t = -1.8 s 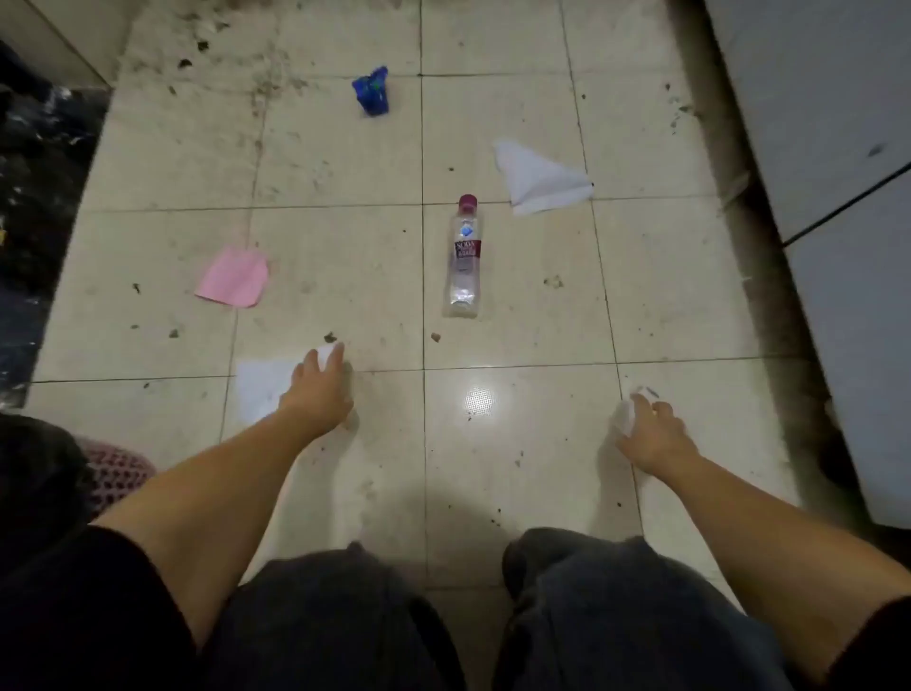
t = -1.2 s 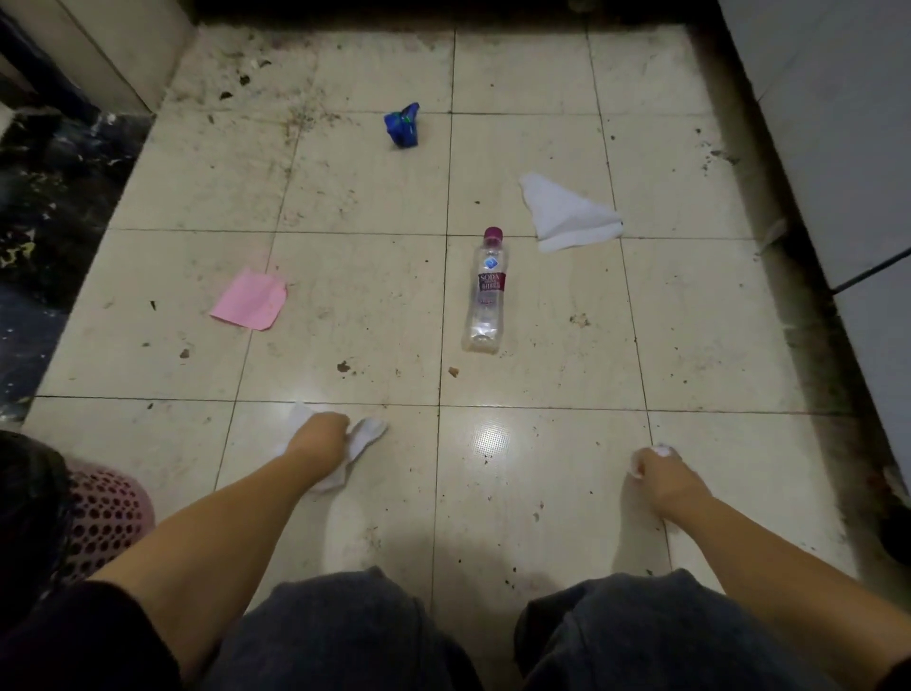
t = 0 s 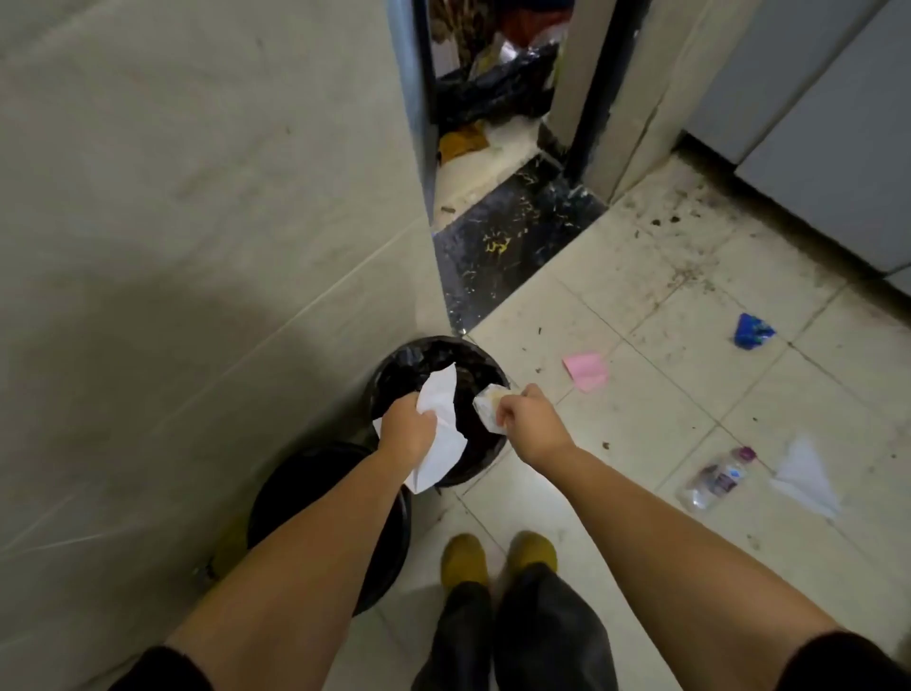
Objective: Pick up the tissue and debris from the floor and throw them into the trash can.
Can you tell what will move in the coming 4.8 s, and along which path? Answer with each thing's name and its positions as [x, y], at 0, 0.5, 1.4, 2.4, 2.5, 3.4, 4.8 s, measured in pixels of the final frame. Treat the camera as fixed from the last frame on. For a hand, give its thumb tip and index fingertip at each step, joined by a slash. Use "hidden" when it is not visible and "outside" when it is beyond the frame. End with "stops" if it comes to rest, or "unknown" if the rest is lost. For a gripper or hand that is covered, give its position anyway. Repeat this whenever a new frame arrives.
stained crumpled tissue: [492, 407] [465, 410] hidden hidden hidden hidden hidden
pink paper: [585, 370] [585, 370] [585, 370] [585, 370] [585, 370] [712, 364] [734, 393]
white triangular tissue: [806, 477] [806, 477] [806, 477] [806, 477] [806, 477] [778, 443] [840, 348]
clear soda bottle with purple cap: [716, 480] [716, 480] [716, 480] [716, 480] [716, 480] [716, 480] [822, 420]
left hand: [423, 413]/[430, 417] [434, 426]/[432, 420] [614, 387]/[605, 347] [623, 396]/[619, 375] [616, 391]/[609, 366] [707, 345]/[703, 343] [726, 348]/[728, 357]
right hand: [509, 420]/[500, 411] [463, 430]/[462, 420] [712, 427]/[717, 400] [787, 485]/[799, 461] [781, 483]/[796, 457] [780, 433]/[780, 446] [859, 383]/[837, 357]

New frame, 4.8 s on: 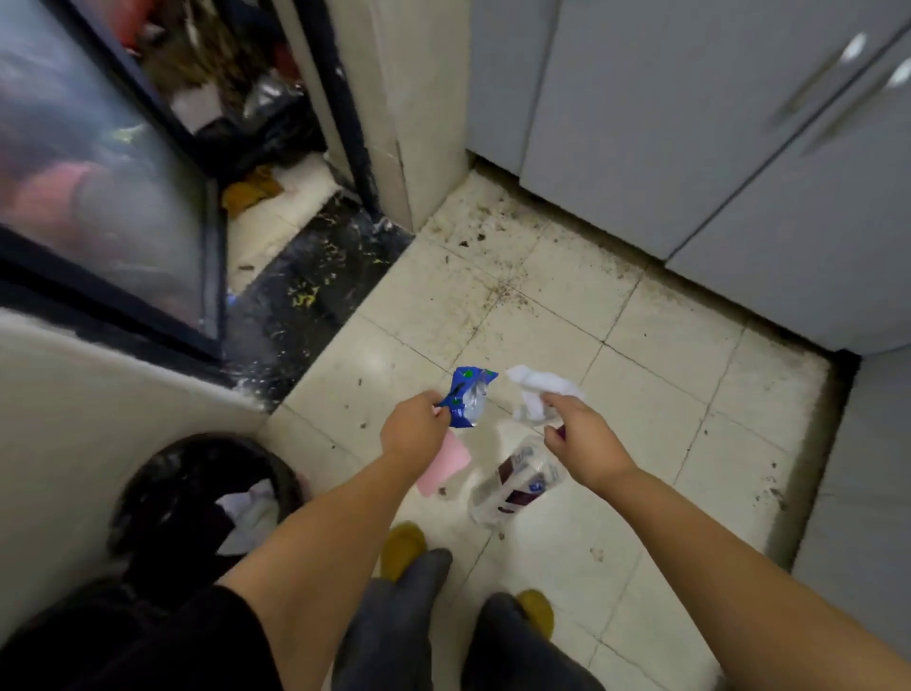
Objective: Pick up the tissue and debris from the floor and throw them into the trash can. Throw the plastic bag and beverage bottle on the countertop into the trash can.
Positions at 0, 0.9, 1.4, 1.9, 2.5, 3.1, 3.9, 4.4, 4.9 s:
pink paper: [444, 463] outside outside outside [179, 609] [267, 523] [275, 523] stops
white triangular tissue: [541, 390] outside outside [133, 663] [146, 549] [234, 498] [96, 659] [96, 659] hidden
blue snack wrapper: [467, 395] outside outside outside [89, 589] [200, 520] stops
clear soda bottle with purple cap: [515, 482] outside outside hidden hidden hidden hidden hidden hidden
left hand: [438, 411]/[445, 419] outside outside outside [75, 614]/[95, 616] [204, 537]/[197, 541] outside outside unknown
right hand: [553, 429]/[539, 400] outside outside outside/[128, 679] [149, 564]/[153, 551] [246, 517]/[254, 509] outside outside unknown

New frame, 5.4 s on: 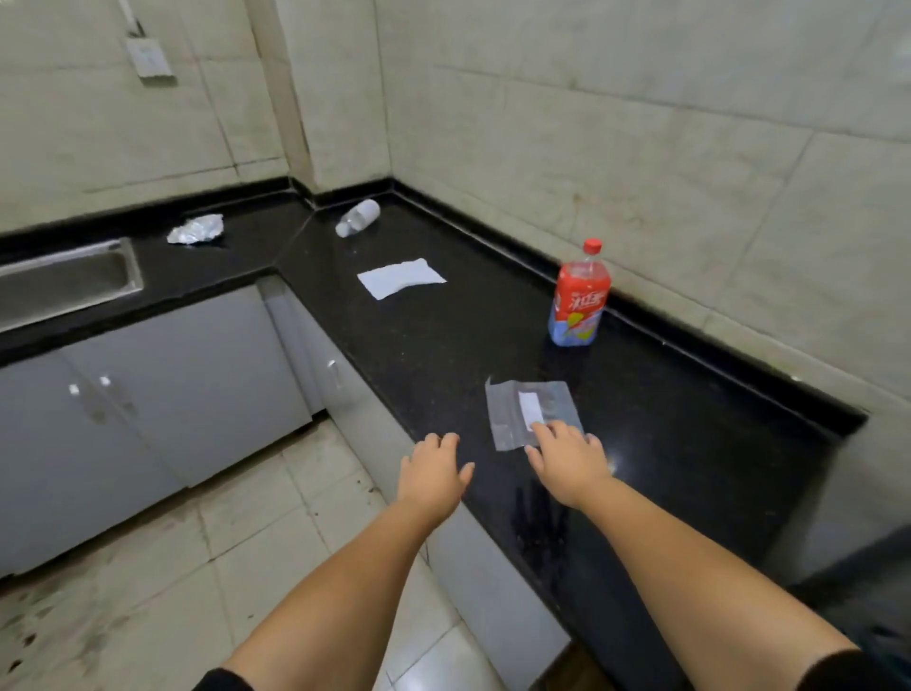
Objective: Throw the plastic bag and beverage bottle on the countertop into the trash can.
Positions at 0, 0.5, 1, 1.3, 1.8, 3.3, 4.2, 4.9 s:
clear plastic bag: [532, 412] [541, 417] [537, 430] [533, 426] [397, 450] outside outside outside
red-labeled beverage bottle: [579, 296] [579, 296] [574, 295] [577, 304] [421, 370] outside outside outside
left hand: [472, 459]/[455, 436] [546, 427]/[543, 378] [528, 416]/[525, 391] [511, 401]/[507, 406] [368, 467]/[365, 482] outside outside outside
right hand: [530, 444]/[535, 429] [584, 288]/[597, 268] [586, 265]/[586, 246] [587, 278]/[598, 266] [440, 342]/[448, 330] outside outside outside

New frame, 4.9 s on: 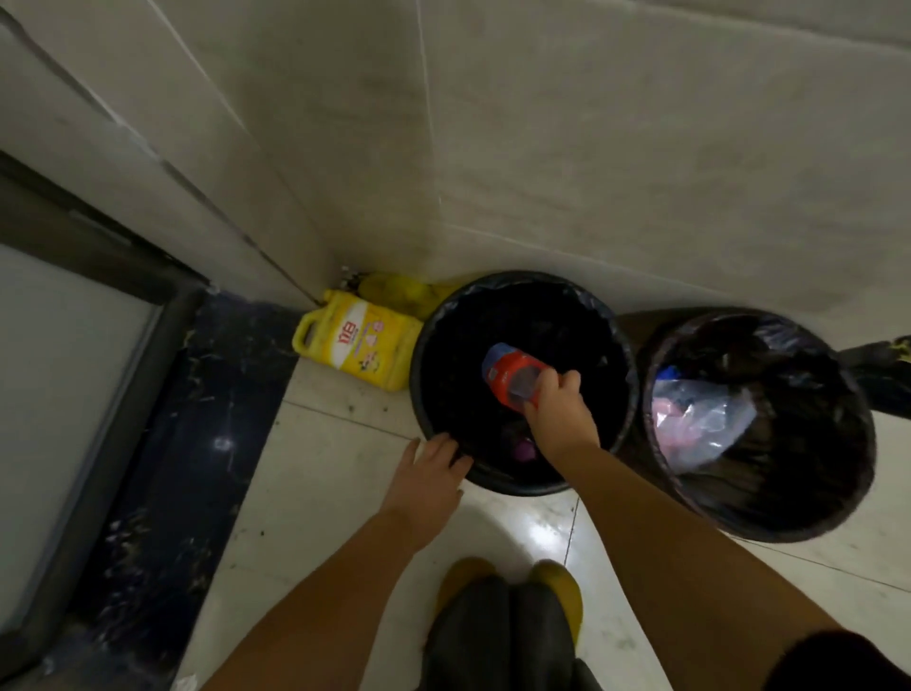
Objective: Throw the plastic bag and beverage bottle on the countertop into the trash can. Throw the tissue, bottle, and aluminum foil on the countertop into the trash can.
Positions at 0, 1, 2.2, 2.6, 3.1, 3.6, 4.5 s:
red-labeled beverage bottle: [515, 379] [496, 397] stops

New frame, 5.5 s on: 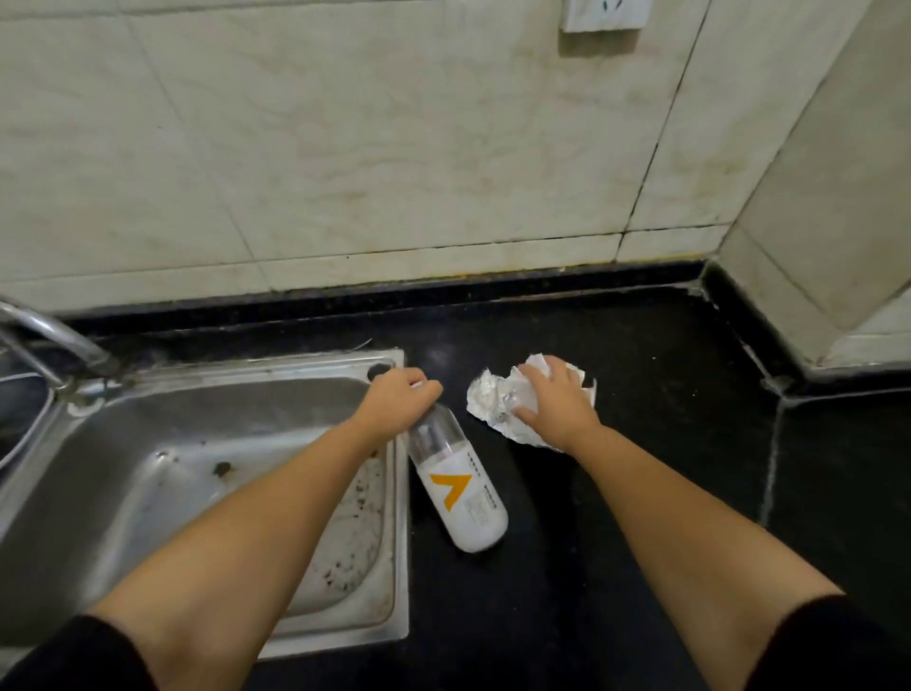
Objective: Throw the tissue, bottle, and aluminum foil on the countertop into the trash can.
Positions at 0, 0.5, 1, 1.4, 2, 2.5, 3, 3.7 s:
white tissue sheet: [567, 388] [578, 409] [618, 447] outside hidden hidden hidden outside
white-labeled bottle with orange V: [455, 477] [457, 466] [447, 567] outside hidden hidden hidden hidden
crumpled aluminum foil: [501, 400] [514, 419] [533, 459] outside hidden hidden hidden outside
left hand: [433, 386]/[423, 405] [440, 376]/[434, 392] [388, 453]/[376, 485] outside unknown
right hand: [515, 404]/[525, 362] [540, 427]/[534, 392] [573, 467]/[551, 423] outside unknown

